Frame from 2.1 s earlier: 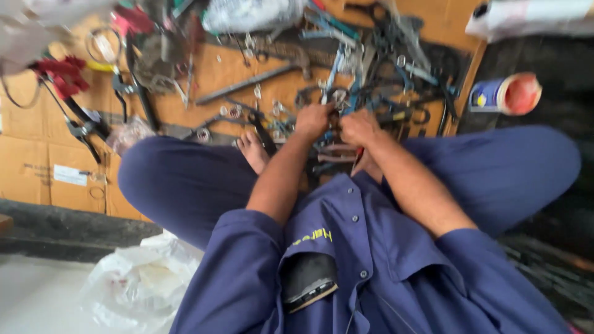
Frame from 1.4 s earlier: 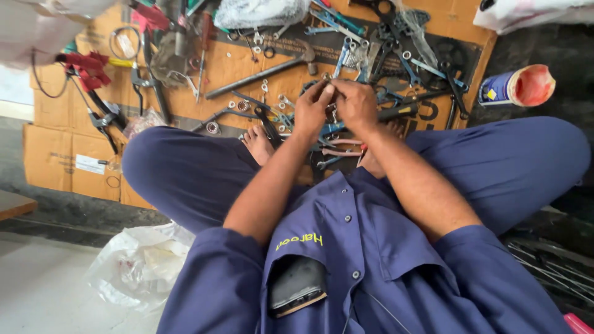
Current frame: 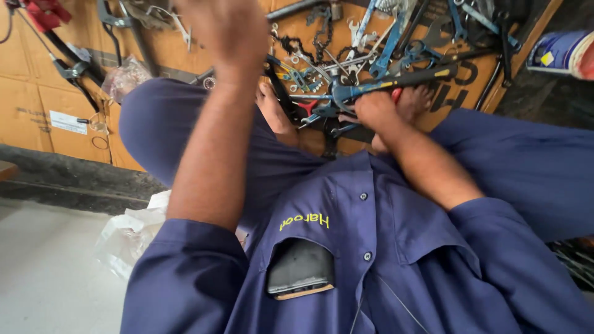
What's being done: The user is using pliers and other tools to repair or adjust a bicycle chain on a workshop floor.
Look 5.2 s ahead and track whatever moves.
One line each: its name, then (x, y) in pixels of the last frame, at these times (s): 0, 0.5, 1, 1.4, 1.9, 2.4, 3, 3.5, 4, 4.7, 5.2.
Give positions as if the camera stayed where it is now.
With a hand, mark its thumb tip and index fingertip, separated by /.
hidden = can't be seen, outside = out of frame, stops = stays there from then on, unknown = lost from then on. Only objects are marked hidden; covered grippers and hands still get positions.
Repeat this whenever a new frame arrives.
pink-handled pliers: (342, 119) (339, 119) (407, 31) (395, 26) (388, 27) (385, 29) (389, 47) (395, 41) (398, 37) (381, 46) (382, 56)
small dark metal bolt-like part: hidden hidden outside outside outside outside (361, 22) outside outside outside (353, 7)
left hand: outside outside outside outside (366, 9)/outside (366, 10)/outside (367, 36)/(354, 16) (369, 23)/(359, 9) (365, 10)/outside (362, 11)/(346, 9) (353, 23)/(344, 11)
right hand: (363, 112)/(365, 109) (357, 116)/(358, 109) (389, 108)/(387, 97) (382, 63)/(385, 37) (374, 62)/(382, 31) (373, 64)/(376, 45) (377, 98)/(372, 85) (383, 95)/(370, 67) (386, 88)/(382, 56) (375, 92)/(369, 81) (377, 113)/(367, 106)

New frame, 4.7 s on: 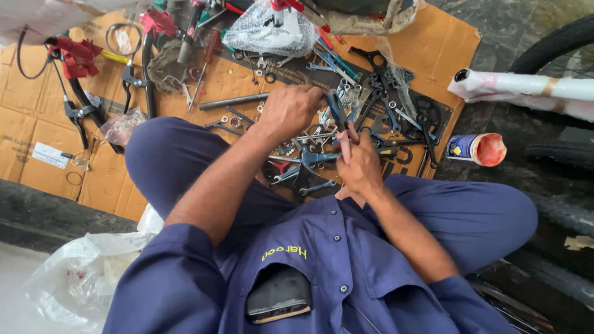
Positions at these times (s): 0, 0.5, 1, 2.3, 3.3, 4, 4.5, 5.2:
pink-handled pliers: (341, 128) (340, 133) (335, 136) (339, 138) (335, 134) (344, 143) (341, 147) (338, 145)
small dark metal bolt-like part: (325, 96) (320, 99) (318, 102) (316, 101) (316, 103) (324, 102) (316, 106) (319, 109)
left hand: (327, 103)/(316, 101) (320, 109)/(314, 101) (316, 111)/(313, 102) (317, 113)/(313, 103) (314, 112)/(307, 103) (310, 113)/(307, 104) (310, 117)/(308, 107) (316, 122)/(312, 113)
right hand: (337, 162)/(333, 154) (337, 176)/(329, 170) (337, 179)/(328, 171) (330, 181)/(326, 175) (325, 162)/(329, 131) (336, 184)/(329, 175) (336, 174)/(332, 164) (332, 175)/(331, 166)

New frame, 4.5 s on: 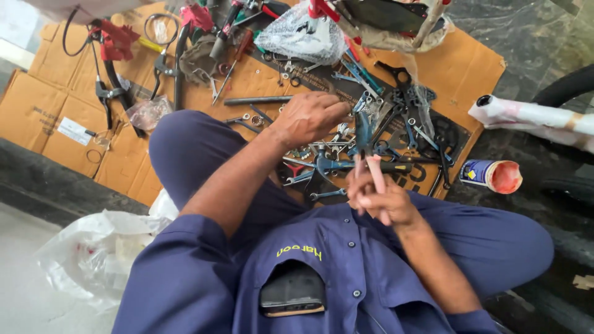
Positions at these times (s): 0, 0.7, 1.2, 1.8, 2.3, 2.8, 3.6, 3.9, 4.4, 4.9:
left hand: (343, 120)/(343, 109) (348, 126)/(346, 116) (355, 117)/(347, 114) (358, 120)/(353, 115) (355, 121)/(346, 118) stops
right hand: (357, 180)/(355, 169) (354, 180)/(354, 171) (351, 183)/(348, 157) (355, 175)/(356, 147) (353, 172)/(360, 147) (363, 161)/(382, 137) (360, 196)/(364, 162) (356, 175)/(372, 144) (354, 191)/(356, 155) (361, 200)/(349, 166)

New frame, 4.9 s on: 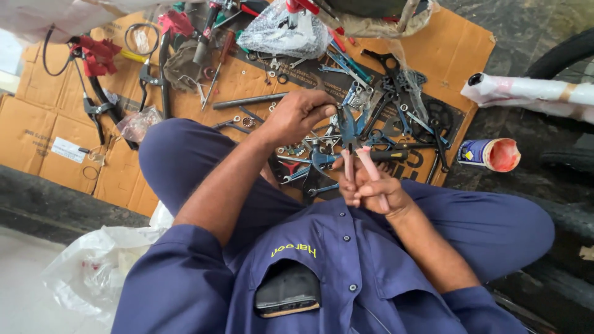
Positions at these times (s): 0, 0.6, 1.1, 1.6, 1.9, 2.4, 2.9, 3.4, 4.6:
pink-handled pliers: (352, 147) (351, 149) (346, 148) (345, 148) (362, 137) (341, 131) (335, 144) (330, 151) (340, 140)
small dark metal bolt-like part: (336, 105) (335, 108) (330, 108) (280, 65) (308, 76) (322, 86) (324, 103) hidden (326, 96)
left hand: (333, 112)/(332, 107) (333, 114)/(332, 108) (329, 120)/(328, 106) (273, 40)/(287, 45) (300, 50)/(320, 78) (317, 81)/(331, 86) (326, 93)/(332, 97) (246, 69)/(250, 81) (323, 92)/(329, 89)
right hand: (355, 191)/(339, 159) (353, 192)/(343, 168) (341, 180)/(349, 145) (341, 177)/(348, 151) (353, 163)/(351, 152) (349, 160)/(336, 150) (338, 173)/(327, 159) (330, 175)/(334, 153) (356, 166)/(342, 161)

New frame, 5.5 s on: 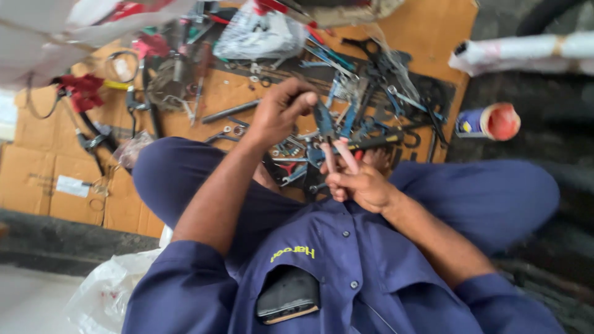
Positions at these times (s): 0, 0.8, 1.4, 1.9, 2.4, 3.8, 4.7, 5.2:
pink-handled pliers: (330, 141) (319, 156) (367, 123) (360, 128) (370, 124) (360, 129) (379, 98) (367, 95)
small dark metal bolt-like part: (316, 100) (333, 97) (345, 95) (343, 98) (348, 100) (337, 103) (294, 95) (287, 99)
left hand: (316, 99)/(319, 99) (273, 74)/(272, 76) (345, 103)/(342, 91) (347, 106)/(338, 91) (341, 104)/(343, 108) (338, 102)/(330, 110) (294, 97)/(291, 100) (287, 96)/(285, 99)
right hand: (332, 174)/(324, 158) (335, 181)/(320, 157) (356, 153)/(353, 140) (354, 154)/(357, 140) (356, 153)/(362, 148) (353, 149)/(363, 136) (375, 119)/(396, 106) (324, 115)/(332, 98)

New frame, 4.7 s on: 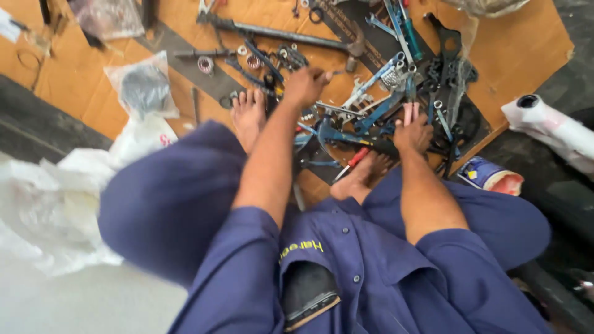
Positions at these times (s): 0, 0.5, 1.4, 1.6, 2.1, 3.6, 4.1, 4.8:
small dark metal bolt-like part: (332, 73) (322, 73) (315, 76) (319, 76) (321, 71) (319, 76) (319, 76) (313, 77)
left hand: (333, 76)/(327, 77) (323, 71)/(318, 71) (317, 78)/(312, 78) (319, 78)/(315, 78) (321, 66)/(316, 69) (319, 71)/(313, 75) (318, 72)/(313, 75) (312, 72)/(306, 75)
right hand: (396, 120)/(421, 114) (352, 103)/(367, 88) (338, 74)/(342, 63) (348, 74)/(352, 59) (336, 133)/(338, 118) (355, 107)/(357, 105) (335, 114)/(338, 110) (377, 66)/(381, 60)

